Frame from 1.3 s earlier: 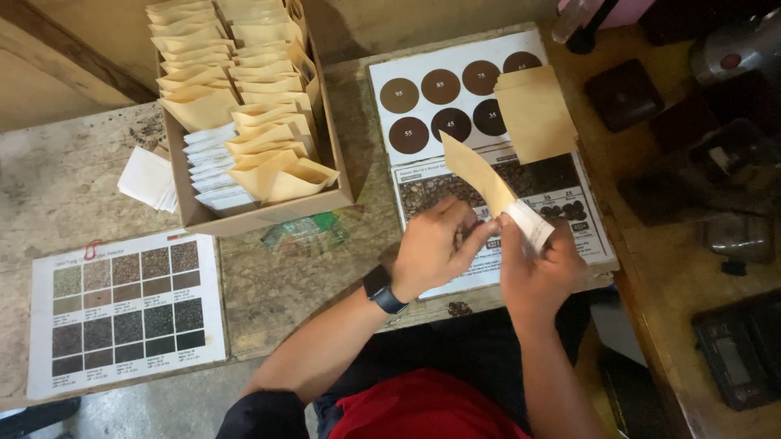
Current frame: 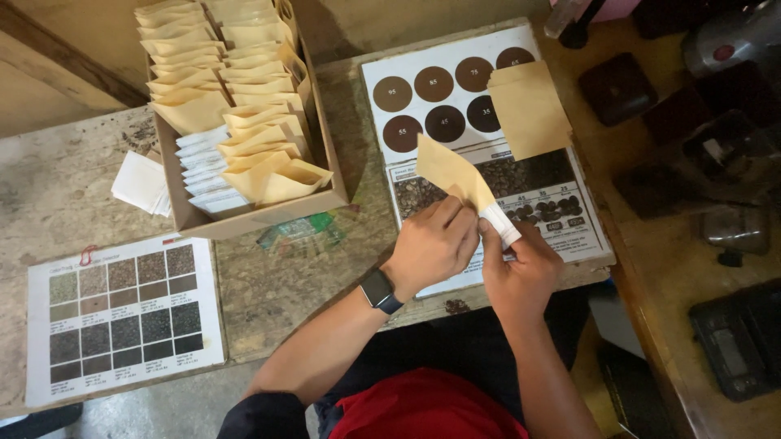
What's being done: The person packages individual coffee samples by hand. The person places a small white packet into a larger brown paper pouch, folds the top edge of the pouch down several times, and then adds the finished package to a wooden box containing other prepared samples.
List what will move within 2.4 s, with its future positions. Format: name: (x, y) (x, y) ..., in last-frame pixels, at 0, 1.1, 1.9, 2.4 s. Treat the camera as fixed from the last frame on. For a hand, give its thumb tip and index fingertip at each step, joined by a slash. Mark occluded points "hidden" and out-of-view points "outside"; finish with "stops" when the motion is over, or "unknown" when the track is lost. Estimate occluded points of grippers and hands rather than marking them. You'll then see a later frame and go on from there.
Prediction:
brown paper pouch: (453, 173) (425, 177) (425, 179) (456, 164)
small white packet: (500, 224) (456, 244) (454, 237) (478, 228)
left hand: (471, 220)/(466, 226) (429, 190)/(468, 169) (431, 196)/(466, 177) (473, 196)/(462, 189)
right hand: (485, 222)/(492, 232) (443, 234)/(444, 250) (454, 231)/(451, 249) (480, 222)/(473, 233)

